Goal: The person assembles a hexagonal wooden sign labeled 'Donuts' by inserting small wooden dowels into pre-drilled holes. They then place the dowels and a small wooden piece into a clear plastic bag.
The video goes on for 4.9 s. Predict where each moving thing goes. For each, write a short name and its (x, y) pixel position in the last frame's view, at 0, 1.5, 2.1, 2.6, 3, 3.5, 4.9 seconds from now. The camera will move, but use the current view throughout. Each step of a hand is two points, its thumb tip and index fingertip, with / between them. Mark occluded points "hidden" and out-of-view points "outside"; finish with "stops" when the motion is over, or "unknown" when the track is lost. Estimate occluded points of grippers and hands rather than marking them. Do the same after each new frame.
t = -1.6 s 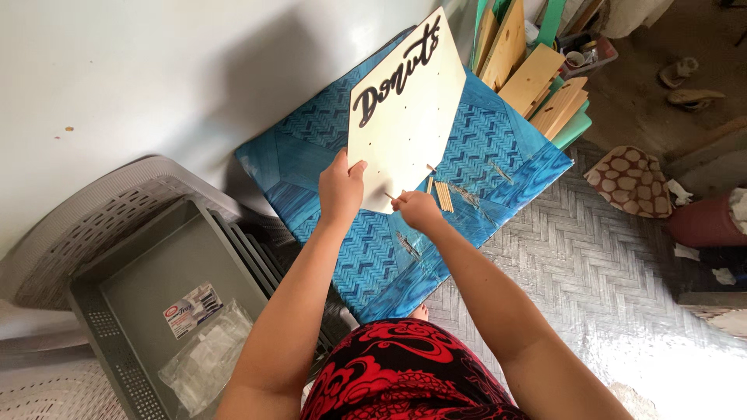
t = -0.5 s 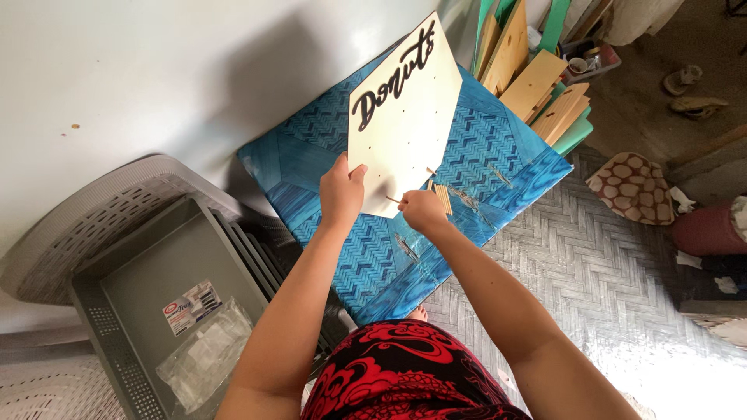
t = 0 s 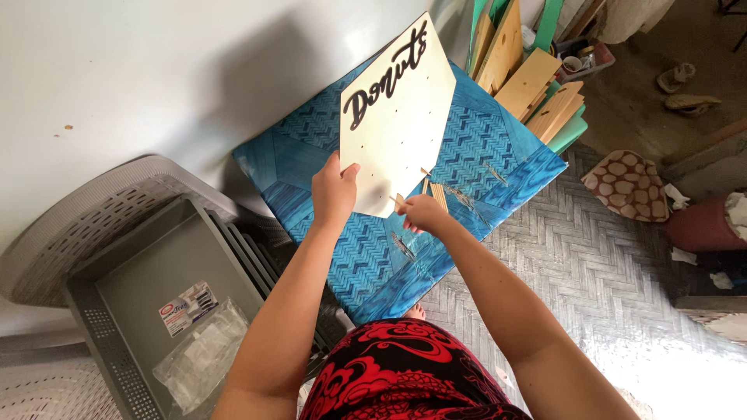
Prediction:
hexagonal wooden Donuts sign: (394, 119) (382, 112) (349, 106) (327, 100) (314, 90) (315, 95) (325, 105)
slotted wooden stand piece: (398, 203) (402, 197) (397, 186) (395, 173) (402, 163) (413, 166) (457, 177)
slotted wooden stand piece: (425, 171) (429, 163) (420, 149) (417, 128) (416, 103) (419, 101) (425, 103)
left hand: (357, 165)/(352, 154) (345, 158)/(338, 150) (318, 150)/(315, 145) (295, 145)/(291, 139) (280, 143)/(275, 137) (281, 150)/(274, 145) (290, 155)/(285, 151)
right hand: (405, 208)/(400, 214) (410, 213)/(416, 204) (395, 188)/(404, 195) (397, 181)/(403, 178) (408, 170)/(410, 165) (418, 174)/(422, 169) (487, 193)/(485, 193)

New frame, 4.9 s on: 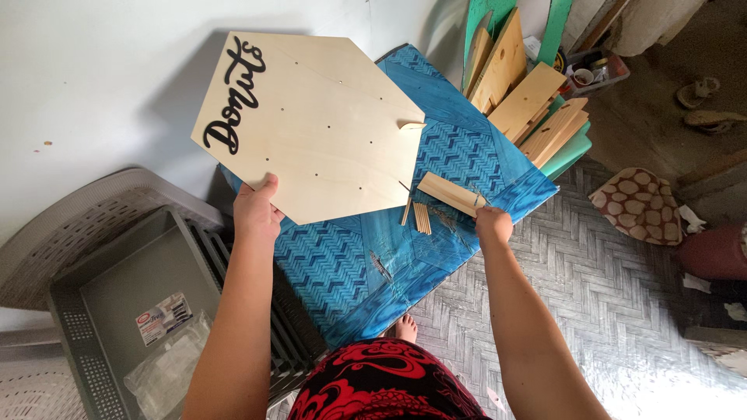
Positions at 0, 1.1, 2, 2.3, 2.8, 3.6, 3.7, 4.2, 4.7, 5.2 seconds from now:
hexagonal wooden Donuts sign: (308, 125) (319, 131) (307, 139) (310, 150) (330, 164) (347, 162) (345, 162) (344, 165) (344, 165) (327, 169)
slotted wooden stand piece: (411, 124) (428, 143) (472, 157) (478, 181) (478, 192) (472, 187) (471, 186) (470, 183) (469, 183) (456, 189)
left hand: (271, 175)/(267, 170) (269, 178)/(266, 172) (264, 183)/(259, 174) (263, 188)/(261, 182) (288, 198)/(290, 192) (321, 203)/(320, 199) (320, 205)/(318, 201) (328, 210)/(329, 208) (329, 212)/(330, 211) (322, 212)/(321, 210)
right hand: (481, 212)/(479, 212) (431, 147)/(428, 141) (503, 169)/(507, 168) (502, 193)/(503, 194) (505, 209)/(503, 210) (494, 204)/(498, 198) (489, 205)/(493, 196) (481, 212)/(490, 191) (483, 211)/(492, 191) (470, 198)/(477, 185)

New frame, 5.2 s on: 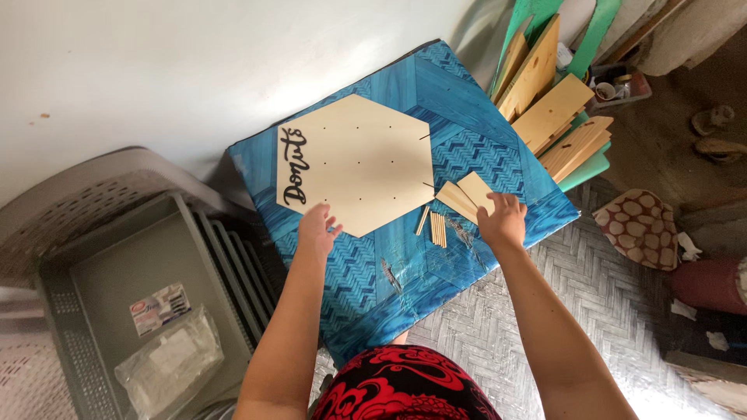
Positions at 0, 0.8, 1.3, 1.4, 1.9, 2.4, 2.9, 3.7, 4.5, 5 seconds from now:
clear plastic bag: (170, 364) (170, 364) (170, 364) (170, 364) (184, 332) (180, 325) (177, 290) (284, 241) (372, 234) (377, 245)
left hand: (325, 206)/(324, 204) (245, 223)/(245, 211) (133, 306)/(135, 293) (110, 332)/(112, 319) (132, 378)/(119, 367) (129, 368)/(110, 362) (107, 335)/(118, 324) (224, 256)/(212, 217) (333, 225)/(335, 203) (357, 208)/(361, 195)
right hand: (481, 210)/(489, 197) (361, 197)/(363, 183) (210, 267)/(208, 250) (181, 290)/(179, 273) (180, 335)/(177, 318) (183, 340)/(187, 325) (204, 308)/(213, 274) (338, 239)/(318, 239) (421, 211)/(418, 200) (438, 204)/(428, 201)

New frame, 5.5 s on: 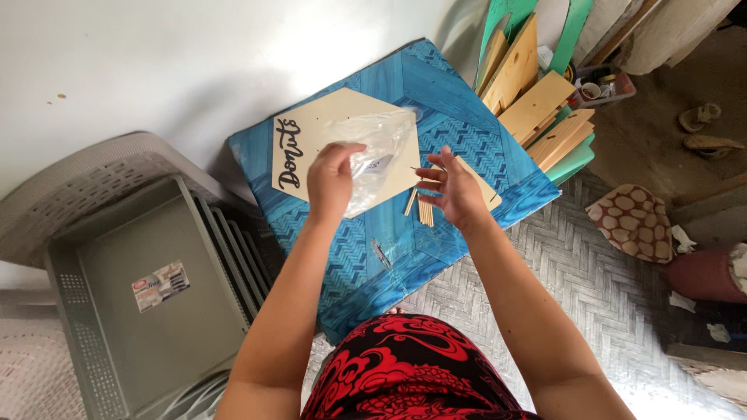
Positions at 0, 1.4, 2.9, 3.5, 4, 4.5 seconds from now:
clear plastic bag: (371, 157) (365, 183) (367, 156) (346, 147) (360, 148) (358, 170)
left hand: (346, 161)/(361, 152) (378, 182)/(366, 175) (367, 194)/(381, 161) (367, 176)/(352, 148) (375, 193)/(378, 165) (356, 182)/(367, 153)
right hand: (446, 148)/(426, 157) (423, 183)/(416, 183) (392, 193)/(405, 187) (414, 185)/(410, 180) (394, 195)/(380, 170) (381, 215)/(370, 197)

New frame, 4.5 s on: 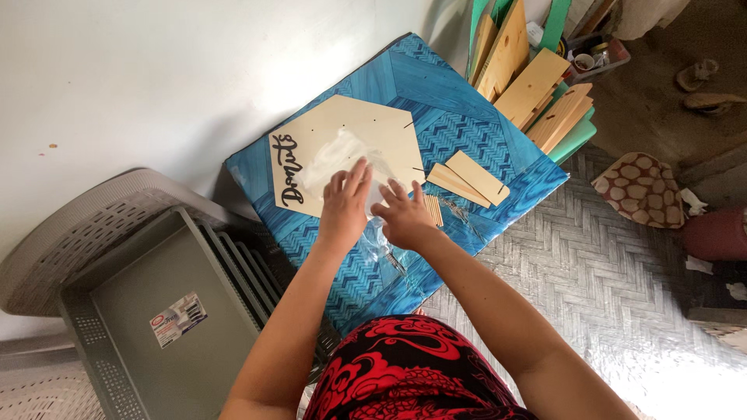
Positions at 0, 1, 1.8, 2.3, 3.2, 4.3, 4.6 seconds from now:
slotted wooden stand piece: (456, 187) (456, 187) (456, 187) (456, 187) (456, 187) (456, 187) (448, 173)
slotted wooden stand piece: (477, 177) (475, 168) (475, 169) (411, 181) (370, 175) stops
clear plastic bag: (360, 187) (372, 193) (371, 180) (371, 180) (360, 179) (378, 184) (374, 182)
left hand: (359, 200)/(367, 170) (351, 188)/(364, 170) (355, 183)/(368, 163) (354, 192)/(365, 158) (364, 207)/(369, 169) (361, 201)/(364, 164) (360, 197)/(364, 161)
right hand: (389, 228)/(375, 211) (484, 188)/(484, 179) (490, 187)/(492, 182) (442, 192)/(436, 189) (392, 188)/(393, 178) (399, 171)/(393, 165) (459, 174)/(457, 169)

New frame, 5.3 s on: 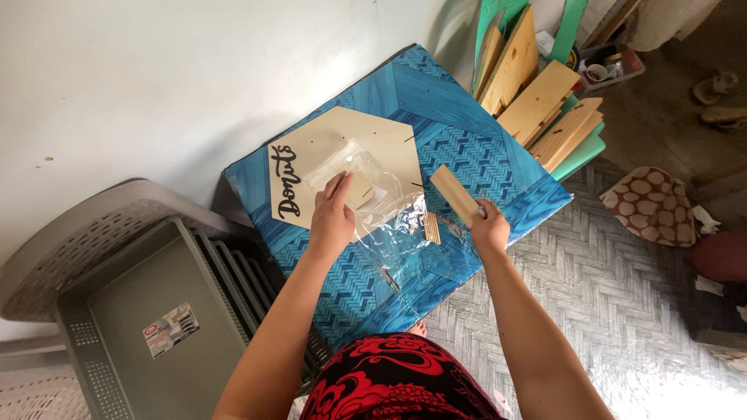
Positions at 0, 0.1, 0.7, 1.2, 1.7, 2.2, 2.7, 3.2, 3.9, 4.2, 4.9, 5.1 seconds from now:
slotted wooden stand piece: (458, 196) (453, 197) (413, 210) (372, 200) (347, 200) (329, 189) (329, 186) (329, 186) (337, 197) (336, 202) (328, 194) (330, 193)
slotted wooden stand piece: (358, 190) (360, 191) (363, 192) (365, 208) (355, 206) (338, 199) (338, 196) (339, 197) (345, 204) (346, 207) (337, 204) (339, 204)
clear plastic bag: (368, 201) (368, 201) (370, 206) (365, 210) (355, 206) (345, 206) stops
small wooden dowel: hidden hidden hidden hidden hidden (434, 225) (433, 223) (433, 224) (366, 208) (354, 208) hidden hidden
left hand: (345, 207)/(350, 173) (345, 206)/(350, 172) (356, 209)/(360, 172) (356, 219)/(361, 180) (337, 212)/(340, 175) (319, 209)/(318, 171) (320, 211)/(317, 172) (322, 210)/(321, 172) (330, 214)/(334, 178) (331, 218)/(337, 183) (317, 214)/(319, 177) (318, 213)/(321, 176)
right hand: (476, 212)/(480, 198) (472, 212)/(477, 203) (451, 214)/(447, 209) (392, 205)/(393, 197) (395, 201)/(390, 193) (438, 232)/(442, 230) (437, 237)/(441, 240) (441, 238)/(444, 239) (382, 218)/(387, 217) (368, 214)/(374, 212) (434, 223)/(435, 220) (438, 241)/(443, 238)

